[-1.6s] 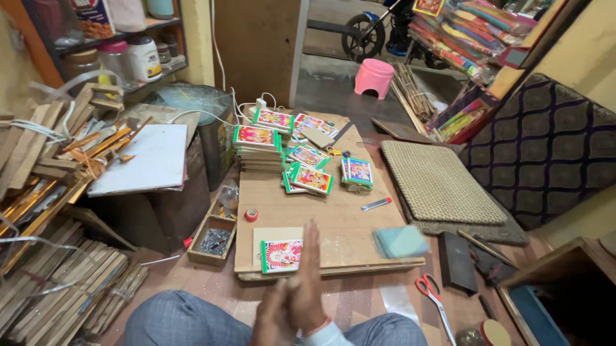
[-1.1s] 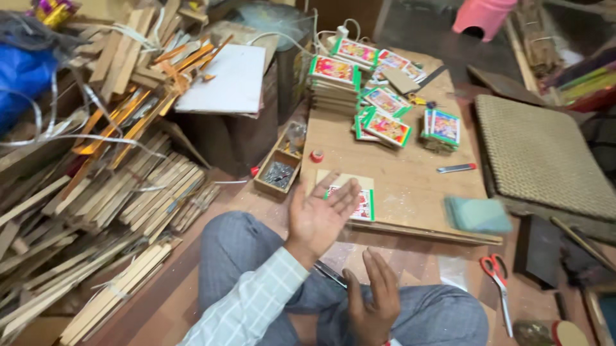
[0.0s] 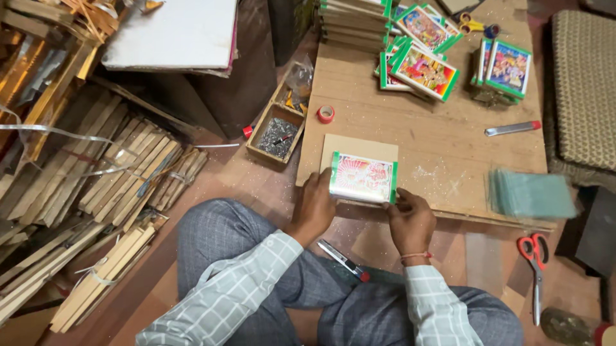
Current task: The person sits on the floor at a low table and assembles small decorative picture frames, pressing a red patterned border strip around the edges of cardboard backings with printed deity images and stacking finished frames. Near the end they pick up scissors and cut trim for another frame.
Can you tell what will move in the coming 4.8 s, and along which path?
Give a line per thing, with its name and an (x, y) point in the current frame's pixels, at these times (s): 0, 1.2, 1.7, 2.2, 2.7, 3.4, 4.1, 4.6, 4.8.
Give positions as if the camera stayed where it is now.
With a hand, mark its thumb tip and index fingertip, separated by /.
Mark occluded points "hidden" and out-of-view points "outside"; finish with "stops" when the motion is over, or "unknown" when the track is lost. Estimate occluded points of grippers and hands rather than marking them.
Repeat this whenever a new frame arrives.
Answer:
green-edged picture frame with red sunburst deity print: (363, 179) (372, 167) (372, 167) (363, 162) (364, 171) stops
roll of red patterned tape: (326, 113) (326, 113) (326, 113) (326, 113) (340, 151) (366, 217) (357, 222) (342, 218) (323, 207)
left hand: (335, 197)/(332, 170) (339, 184)/(340, 182) (338, 184)/(339, 185) (332, 162)/(328, 153) (330, 102)/(327, 104) (365, 226)/(363, 221) (360, 231)/(350, 224) (354, 225)/(342, 221) (334, 209)/(319, 210)
right hand: (388, 205)/(400, 190) (393, 190)/(396, 181) (398, 186)/(399, 178) (386, 186)/(393, 166) (420, 179)/(428, 170) (386, 221)/(378, 202) (371, 224)/(370, 219) (368, 215)/(370, 213) (388, 208)/(391, 207)

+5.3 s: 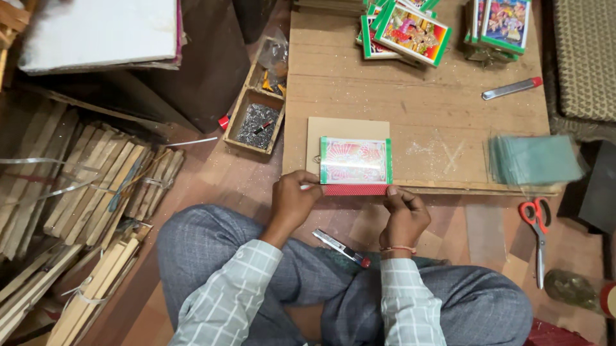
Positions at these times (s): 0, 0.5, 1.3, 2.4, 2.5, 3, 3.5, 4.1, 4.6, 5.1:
green-edged picture frame with red sunburst deity print: (356, 161) (356, 161) (356, 161) (358, 162) (359, 162) (357, 168) (357, 168) (358, 170) stops
left hand: (322, 186)/(315, 179) (325, 191)/(319, 187) (326, 188)/(320, 185) (326, 186)/(321, 186) (326, 185)/(322, 186) (328, 194)/(322, 194) (331, 192)/(329, 194) (338, 189)/(334, 192) (337, 190)/(334, 191) (341, 197)/(341, 199)
right hand: (393, 188)/(395, 190) (393, 191)/(394, 192) (394, 187)/(398, 190) (393, 187)/(396, 191) (393, 187)/(397, 191) (395, 185)/(398, 189) (397, 182)/(405, 185) (353, 216)/(340, 192) (400, 204)/(388, 180) (359, 189)/(354, 192)

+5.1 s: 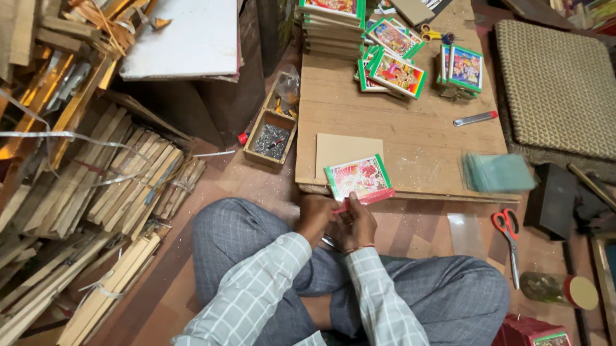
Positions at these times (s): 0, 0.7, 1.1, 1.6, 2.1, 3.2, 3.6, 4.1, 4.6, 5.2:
green-edged picture frame with red sunburst deity print: (358, 179) (365, 167) (363, 158) (367, 160) (366, 163) (348, 154) (363, 158) (341, 156) (342, 154) (356, 156)
roll of red patterned tape: hidden (397, 196) (398, 186) (400, 175) (399, 177) (404, 173) (396, 173) (388, 172) (398, 172) (389, 191)
left hand: (339, 204)/(339, 207) (358, 150)/(347, 126) (351, 143)/(348, 143) (347, 142)/(345, 144) (347, 139)/(343, 146) (335, 132)/(334, 122) (341, 161)/(354, 147) (383, 169)/(387, 165) (379, 165)/(382, 162) (333, 144)/(334, 136)
right hand: (355, 196)/(350, 199) (386, 183)/(389, 178) (386, 163)/(384, 162) (393, 159)/(393, 162) (393, 158)/(391, 163) (363, 156)/(361, 147) (367, 162)/(374, 146) (400, 173)/(399, 168) (390, 160)/(397, 154) (390, 161)/(392, 150)

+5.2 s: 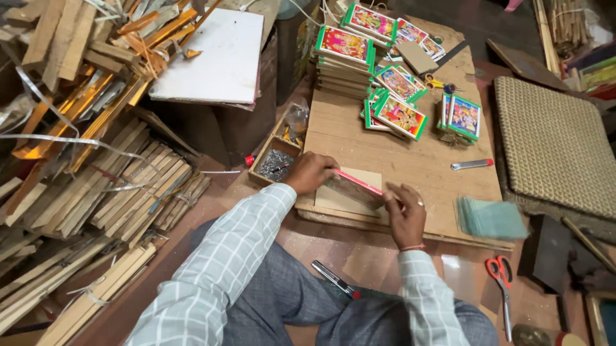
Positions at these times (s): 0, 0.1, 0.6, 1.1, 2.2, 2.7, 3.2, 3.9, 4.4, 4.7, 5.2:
green-edged picture frame with red sunburst deity print: (356, 187) (356, 188) (355, 210) (348, 213) (352, 206) stops
roll of red patterned tape: (385, 225) (384, 228) (375, 244) (362, 252) (354, 246) (357, 247) (319, 234) (320, 230) (319, 229) hidden hidden
left hand: (335, 174)/(337, 167) (335, 173)/(336, 166) (363, 171)/(360, 165) (361, 182)/(364, 178) (346, 238)/(340, 234) (357, 265)/(356, 252) (325, 232)/(316, 229) (334, 234)/(326, 232) stops
right hand: (388, 196)/(391, 186) (381, 199)/(382, 191) (379, 222)/(373, 223) (369, 232)/(363, 230) (366, 227)/(361, 227) (365, 227)/(362, 224) (365, 225)/(362, 225) (367, 242)/(370, 238) (368, 242)/(372, 237) (368, 242)/(371, 236) (372, 239)/(374, 229)

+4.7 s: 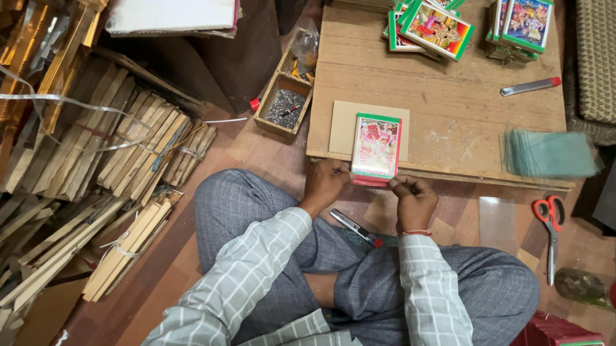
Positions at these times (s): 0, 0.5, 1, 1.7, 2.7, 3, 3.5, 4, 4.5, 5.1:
green-edged picture frame with red sunburst deity print: (376, 148) (376, 148) (379, 148) (383, 148) (391, 136) (391, 129) (383, 127) (389, 127) stops
left hand: (352, 174)/(346, 176) (353, 175)/(349, 179) (356, 175)/(353, 179) (362, 180)/(363, 182) (399, 125)/(393, 121) (398, 122)/(390, 117) (377, 116)/(375, 116) (381, 110)/(378, 114) (385, 106)/(385, 109) (384, 108)/(384, 112)
right hand: (394, 184)/(397, 178) (398, 180)/(401, 170) (363, 175)/(397, 171) (372, 168)/(375, 167) (403, 136)/(409, 131) (410, 120)/(410, 126) (406, 115)/(409, 121) (411, 111)/(417, 108) (400, 107)/(404, 107) (416, 117)/(420, 105)

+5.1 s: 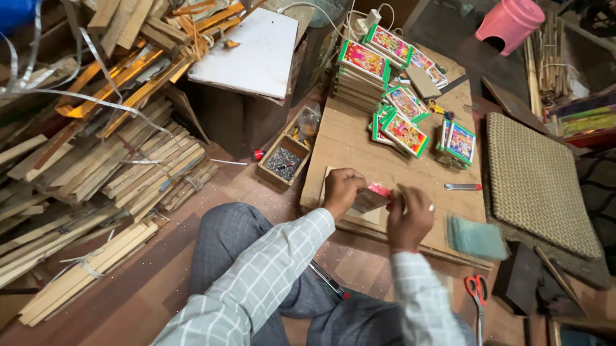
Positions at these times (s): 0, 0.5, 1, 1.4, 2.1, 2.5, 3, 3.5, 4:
black and silver utility knife with red end: (328, 280) (328, 280) (328, 280) (318, 275) (400, 235) (392, 229) (392, 223) (385, 229) (380, 225)
right hand: (392, 192)/(396, 184) (379, 201)/(373, 190) (386, 220)/(391, 213) (323, 277)/(324, 274) (385, 247)/(399, 233) (380, 242)/(392, 229) (380, 235)/(391, 224) (374, 244)/(384, 229) (369, 238)/(380, 227)

